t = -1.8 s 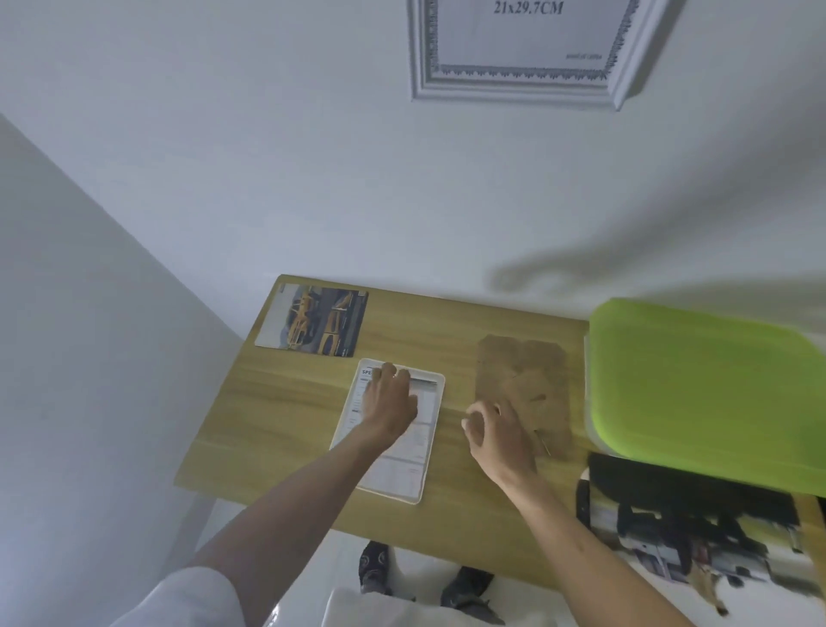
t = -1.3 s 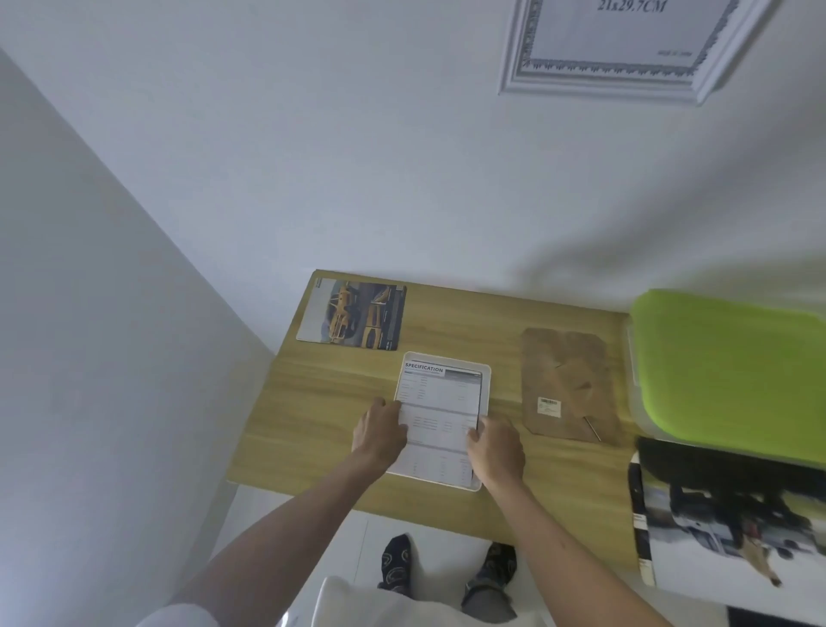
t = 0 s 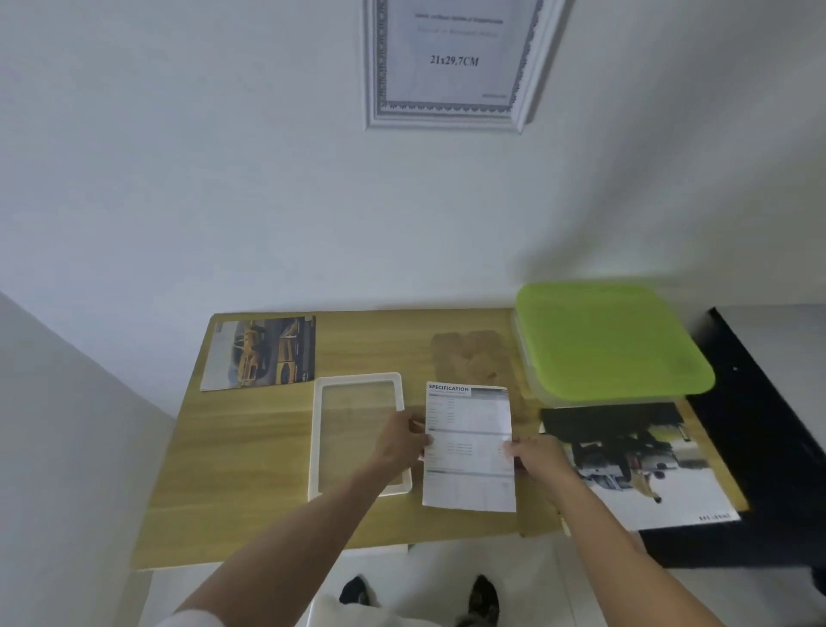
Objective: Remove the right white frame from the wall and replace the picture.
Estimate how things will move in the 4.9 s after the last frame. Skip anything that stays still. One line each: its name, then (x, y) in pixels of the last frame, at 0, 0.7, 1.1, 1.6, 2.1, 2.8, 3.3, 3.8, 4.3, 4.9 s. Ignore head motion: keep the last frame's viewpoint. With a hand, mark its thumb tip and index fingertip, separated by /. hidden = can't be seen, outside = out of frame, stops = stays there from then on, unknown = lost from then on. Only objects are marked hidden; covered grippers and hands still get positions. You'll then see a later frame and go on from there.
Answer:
white specification sheet: (469, 446) (582, 465) (581, 467) (581, 446) stops
yellow pickup truck picture: (261, 352) (261, 352) (261, 352) (261, 352) (261, 352) (261, 352) (263, 354) (247, 351) (283, 332) (370, 373)
left hand: (424, 442)/(434, 428) (548, 464)/(545, 447) (548, 463)/(545, 449) (542, 453)/(533, 431) (414, 412)/(401, 392) (261, 388)/(257, 361) (242, 397)/(241, 373) (241, 372)/(232, 379) (248, 326)/(229, 332) (336, 390)/(334, 371)
right hand: (505, 450)/(502, 450) (619, 457)/(625, 440) (609, 462)/(609, 442) (586, 457)/(588, 437) (462, 408)/(462, 387) (304, 383)/(306, 359) (295, 379)/(291, 374) (279, 382)/(271, 371) (333, 327)/(315, 315) (407, 386)/(416, 353)

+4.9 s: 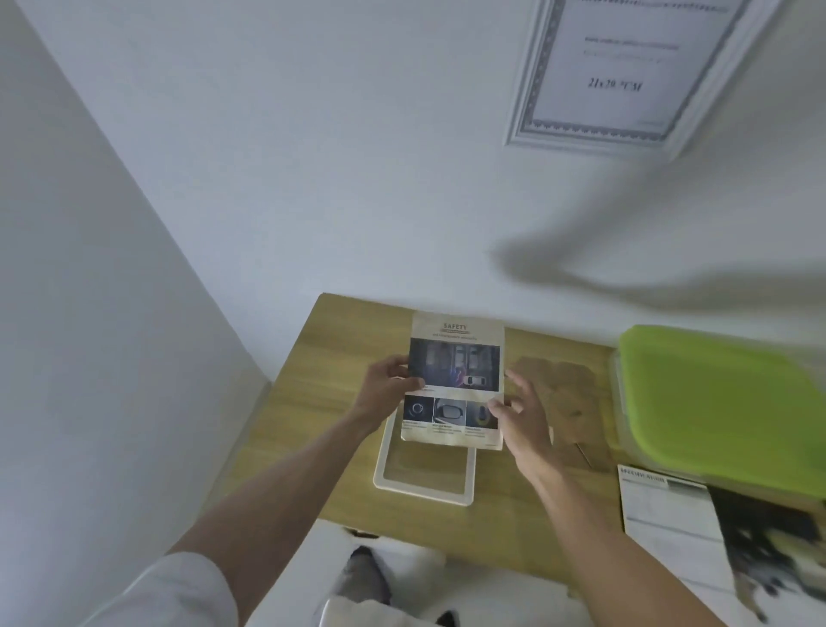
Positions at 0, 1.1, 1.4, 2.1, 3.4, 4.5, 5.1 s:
brown frame backing board: (564, 410) (564, 410) (564, 410) (557, 411) (437, 422) (432, 433) (432, 434)
white rounded picture frame: (429, 451) (429, 451) (429, 451) (429, 451) (429, 451) (430, 434) (431, 433)
yellow pickup truck picture: (454, 380) (432, 435) (430, 432) (430, 429) hidden hidden hidden
left hand: (419, 388)/(421, 370) (400, 427)/(398, 409) (397, 422)/(395, 401) (493, 402)/(487, 391) (383, 448)/(396, 421) (381, 451)/(396, 420) (394, 426)/(420, 372)
right hand: (488, 402)/(503, 372) (467, 449)/(476, 420) (465, 446)/(473, 418) (565, 440)/(587, 423) (465, 471)/(479, 444) (460, 476)/(479, 453) (458, 478)/(456, 386)

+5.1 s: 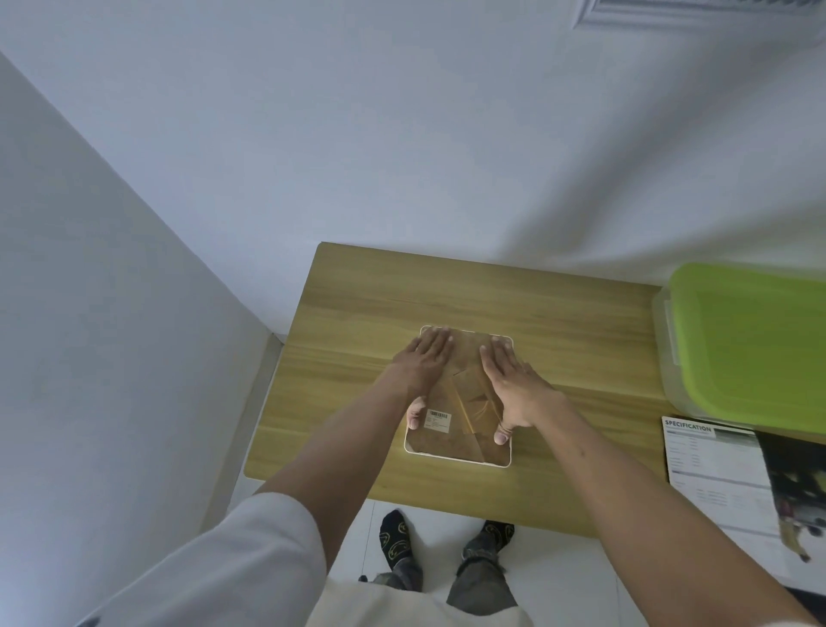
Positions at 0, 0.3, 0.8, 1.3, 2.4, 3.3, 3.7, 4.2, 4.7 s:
white rounded picture frame: (462, 396) (462, 396) (463, 394) (468, 391) (696, 316) outside hidden hidden hidden
yellow pickup truck picture: hidden hidden hidden hidden (703, 320) outside hidden hidden hidden
left hand: (423, 391)/(446, 331) (416, 415)/(447, 330) (419, 428)/(423, 333) (433, 408)/(436, 378) (678, 301)/(651, 245) outside unknown
right hand: (496, 442)/(487, 343) (496, 441)/(485, 342) (494, 444)/(519, 361) (508, 415)/(507, 409) (810, 303)/(820, 265) unknown

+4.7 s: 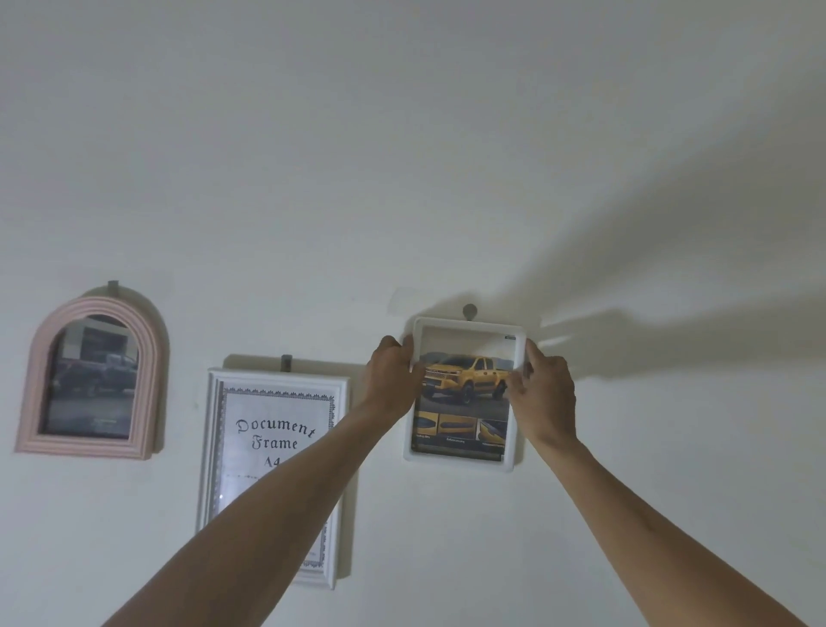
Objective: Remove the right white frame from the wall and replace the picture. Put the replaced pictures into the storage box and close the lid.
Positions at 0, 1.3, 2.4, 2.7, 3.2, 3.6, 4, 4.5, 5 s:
left hand: (418, 356)/(411, 349) (419, 389)/(399, 360) outside outside outside outside outside outside outside
right hand: (515, 372)/(521, 354) (519, 404)/(542, 376) outside outside outside outside outside outside outside

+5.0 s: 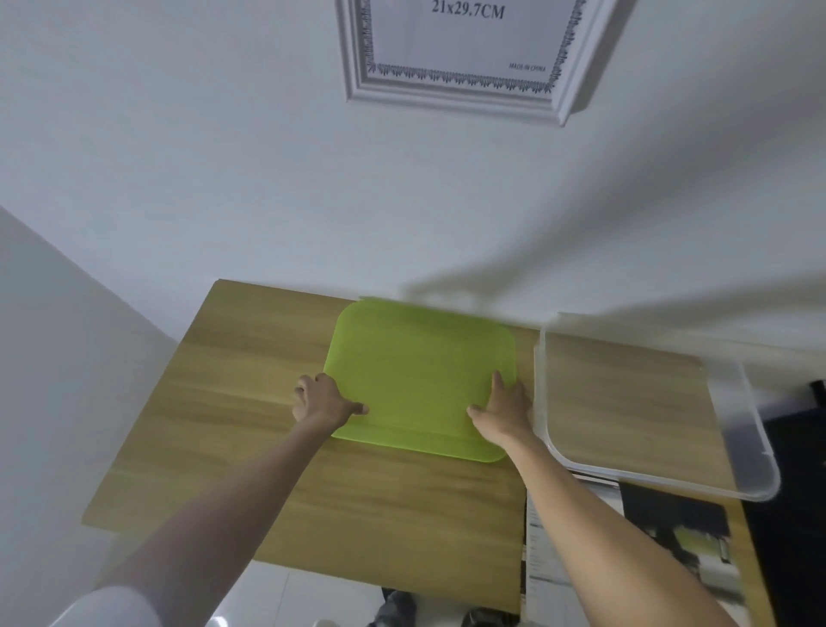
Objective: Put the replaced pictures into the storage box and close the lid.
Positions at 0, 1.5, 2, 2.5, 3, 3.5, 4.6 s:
white specification sheet: (555, 553) (568, 544) (580, 565) (591, 560) (620, 422) (596, 406) (587, 405)
large smart car picture: (671, 540) (676, 586) (693, 599) (725, 604) (745, 445) (678, 421) (675, 415)
left hand: (369, 410)/(322, 386) (579, 563)/(519, 522) (557, 579)/(553, 554) (569, 577)/(562, 543) (593, 434)/(585, 405) (567, 399)/(565, 376) (603, 412)/(586, 385)
right hand: (471, 405)/(502, 371) (705, 591)/(739, 557) (746, 589)/(739, 555) (779, 593)/(764, 556) (797, 470)/(797, 420) (729, 440)/(729, 410) (678, 435)/(678, 400)

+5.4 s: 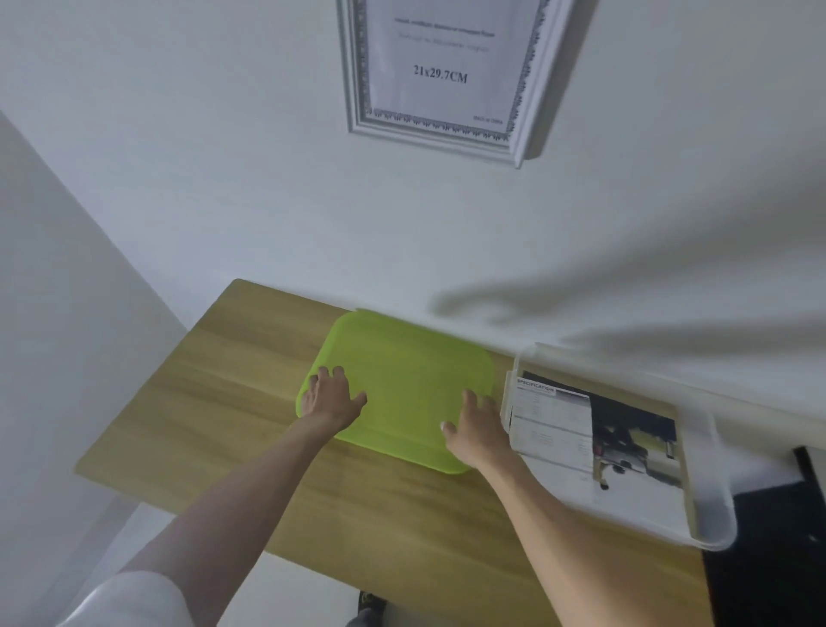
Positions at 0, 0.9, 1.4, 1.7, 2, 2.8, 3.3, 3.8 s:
green storage box lid: (400, 389) (382, 387) (521, 430) (608, 448) (621, 444) (614, 448) stops
left hand: (365, 392)/(338, 375) (322, 380)/(291, 360) (463, 418)/(433, 397) (547, 435)/(511, 409) (572, 434)/(515, 401) (555, 443)/(518, 420) (553, 449)/(518, 422) (578, 434)/(550, 387)
right hand: (446, 419)/(471, 387) (441, 409)/(460, 399) (595, 464)/(617, 450) (689, 487)/(705, 482) (707, 476)/(722, 486) (694, 482)/(720, 487) (687, 484)/(718, 489) (660, 455)/(675, 422)

